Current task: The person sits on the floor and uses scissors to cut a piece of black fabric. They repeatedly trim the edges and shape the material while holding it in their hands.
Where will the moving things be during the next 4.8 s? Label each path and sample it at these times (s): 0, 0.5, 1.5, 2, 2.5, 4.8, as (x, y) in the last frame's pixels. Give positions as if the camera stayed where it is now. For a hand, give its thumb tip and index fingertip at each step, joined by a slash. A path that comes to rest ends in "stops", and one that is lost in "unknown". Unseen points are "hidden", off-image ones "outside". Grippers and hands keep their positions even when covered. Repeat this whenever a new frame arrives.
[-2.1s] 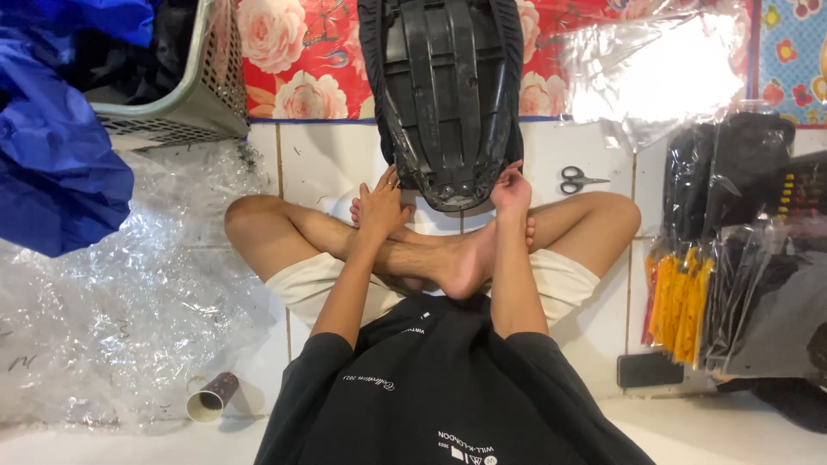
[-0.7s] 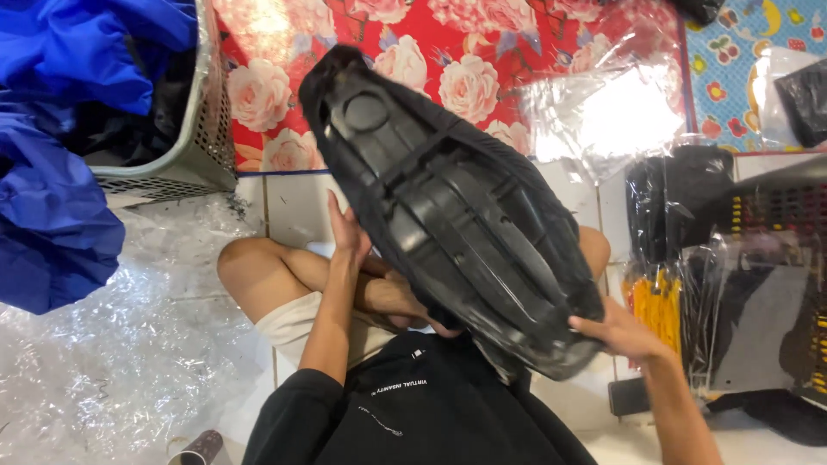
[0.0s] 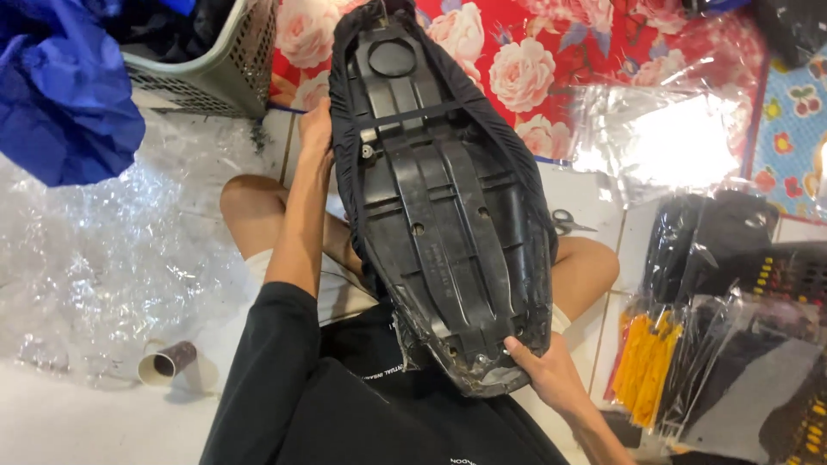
black motorcycle seat: (442, 207) (435, 196) (496, 266) (489, 269) (480, 252) hidden
black fabric seat cover: (498, 136) (483, 104) (391, 115) hidden hidden (384, 94)
left hand: (326, 99)/(330, 112) (319, 77)/(319, 86) (375, 99)/(362, 96) unknown
right hand: (509, 342)/(511, 344) (502, 345)/(507, 349) (625, 326)/(620, 339) (620, 327)/(625, 362) (613, 335)/(617, 364) unknown

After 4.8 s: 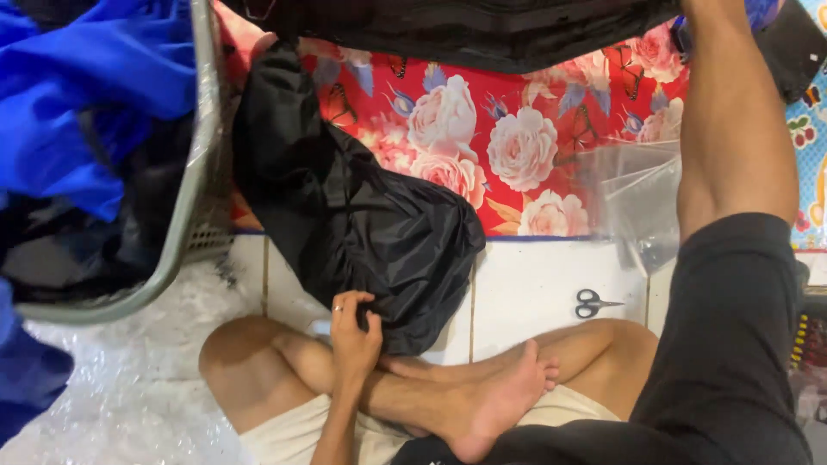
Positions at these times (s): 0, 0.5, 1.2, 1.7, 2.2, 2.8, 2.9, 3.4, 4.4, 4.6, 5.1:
black fabric seat cover: (355, 220) (339, 232) (354, 259) (404, 282) (476, 328) (453, 312) (462, 321) (467, 367) (469, 369) (479, 424) outside
left hand: (371, 315)/(371, 298) (363, 329)/(365, 313) (354, 353)/(372, 333) (445, 410)/(439, 388) (359, 302)/(339, 282) (224, 361)/(227, 316) (220, 382)/(184, 339) (202, 418)/(197, 380) (436, 368)/(424, 345) (448, 399)/(404, 358) outside

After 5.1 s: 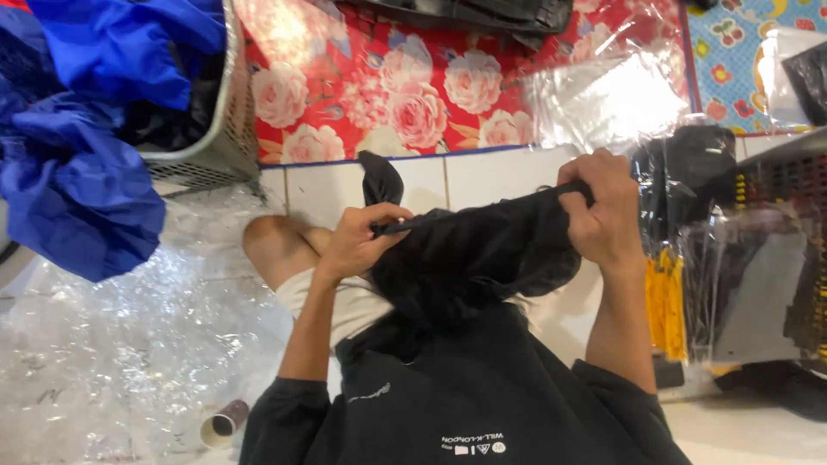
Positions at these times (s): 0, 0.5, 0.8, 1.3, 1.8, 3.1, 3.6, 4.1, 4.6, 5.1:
black fabric seat cover: (465, 256) (447, 268) (441, 271) (447, 266) (458, 263) (451, 276) (424, 225) (399, 177) (503, 244) (428, 284)
small black-handled scissors: (544, 190) (544, 190) (544, 190) (544, 190) (544, 190) (544, 190) (528, 200) (519, 180) (515, 178) (502, 181)
left hand: (407, 235)/(413, 222) (420, 243)/(417, 238) (416, 246)/(440, 277) (462, 285)/(455, 263) (444, 258)/(456, 275) (456, 253)/(459, 249) unknown
right hand: (563, 195)/(555, 194) (495, 251)/(473, 210) (487, 253)/(472, 258) (498, 249)/(487, 267) (497, 251)/(491, 273) (461, 239)/(465, 241) (537, 193)/(551, 191) (522, 205)/(518, 183) (516, 188)/(517, 183) (507, 192)/(510, 179)

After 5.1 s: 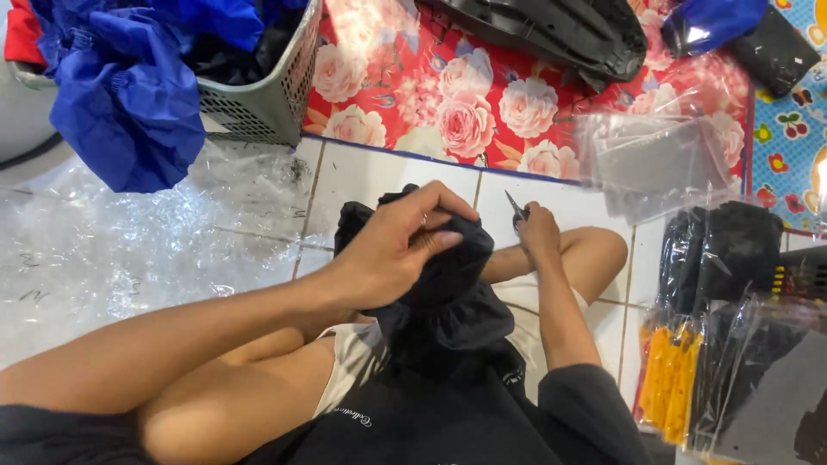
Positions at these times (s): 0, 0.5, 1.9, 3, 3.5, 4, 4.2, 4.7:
black fabric seat cover: (446, 271) (525, 257) (454, 289) (461, 271) (462, 282) (477, 263) (478, 261) (456, 260)
small black-handled scissors: (519, 212) (506, 208) (522, 204) (522, 204) (522, 204) (522, 204) (499, 207) (504, 212)
left hand: (453, 242)/(467, 221) (496, 252)/(503, 226) (485, 262)/(490, 252) (480, 240)/(494, 214) (489, 238)/(494, 230) (482, 226)/(493, 218) (471, 226)/(486, 222) (463, 207)/(468, 202)
right hand: (522, 223)/(527, 212) (521, 212)/(515, 210) (489, 250)/(492, 260) (491, 241)/(493, 244) (510, 237)/(504, 245) (524, 177)/(521, 175) (495, 219)/(498, 209) (502, 226)/(509, 217)

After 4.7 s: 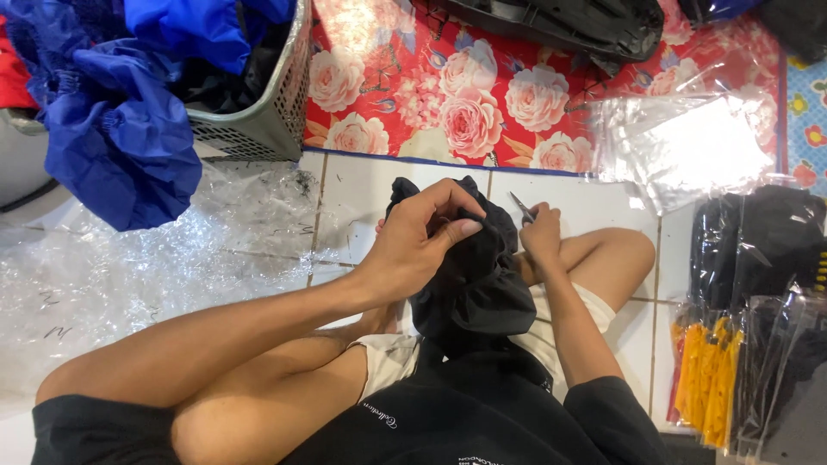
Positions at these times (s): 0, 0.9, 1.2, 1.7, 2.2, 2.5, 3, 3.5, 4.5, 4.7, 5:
black fabric seat cover: (472, 278) (462, 273) (474, 276) (468, 285) (445, 272) (462, 292) (466, 296) (481, 289) (489, 286) (489, 285) (482, 289)
small black-handled scissors: (526, 212) (535, 204) (584, 213) (557, 271) (522, 262) (522, 261) (528, 265) (535, 258) (557, 258) (557, 254) (556, 248)
left hand: (476, 222)/(482, 215) (475, 212)/(479, 210) (472, 213)/(483, 212) (475, 217)/(486, 217) (477, 229)/(487, 233) (475, 232)/(485, 231) (481, 228)/(490, 227) (495, 228)/(500, 224) (506, 227)/(511, 222) (508, 229)/(511, 223) (501, 233)/(507, 229)
right hand: (525, 224)/(531, 214) (529, 215)/(540, 205) (564, 216)/(586, 199) (531, 290)/(563, 246) (512, 290)/(524, 252) (513, 293)/(521, 255) (514, 294)/(521, 257) (513, 288)/(524, 255) (522, 285)/(532, 252) (520, 283)/(531, 248) (513, 287)/(529, 242)

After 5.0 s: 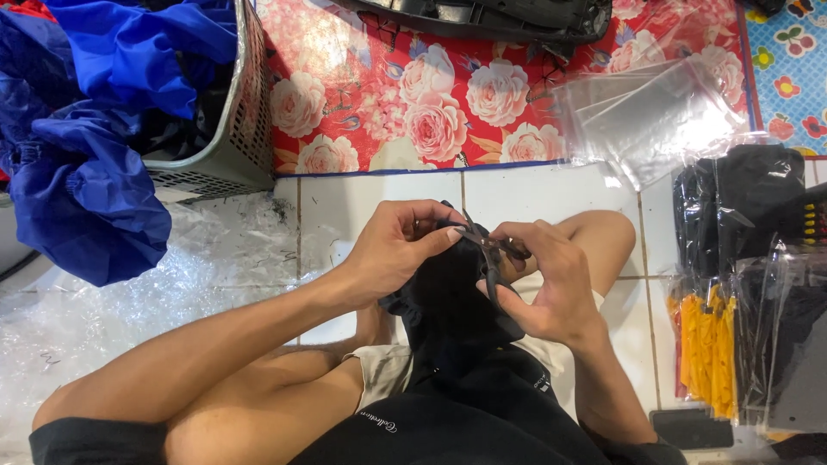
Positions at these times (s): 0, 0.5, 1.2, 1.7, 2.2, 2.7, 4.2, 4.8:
black fabric seat cover: (450, 291) (443, 291) (458, 283) (445, 272) (448, 267) (443, 272) (460, 279) (452, 303)
small black-handled scissors: (487, 247) (482, 242) (518, 186) (516, 241) (500, 264) (485, 251) (513, 237) (492, 250)
left hand: (460, 233)/(468, 228) (455, 232)/(464, 225) (453, 231)/(460, 225) (453, 225)/(459, 214) (455, 225)/(460, 212) (455, 233)/(460, 218) (446, 227)/(453, 201) (448, 232)/(454, 209)
right hand: (478, 285)/(491, 237) (476, 279)/(485, 237) (503, 194)/(524, 179) (501, 263)/(512, 214) (481, 285)/(506, 244) (470, 281)/(492, 242) (513, 268)/(520, 214) (507, 277)/(491, 242)

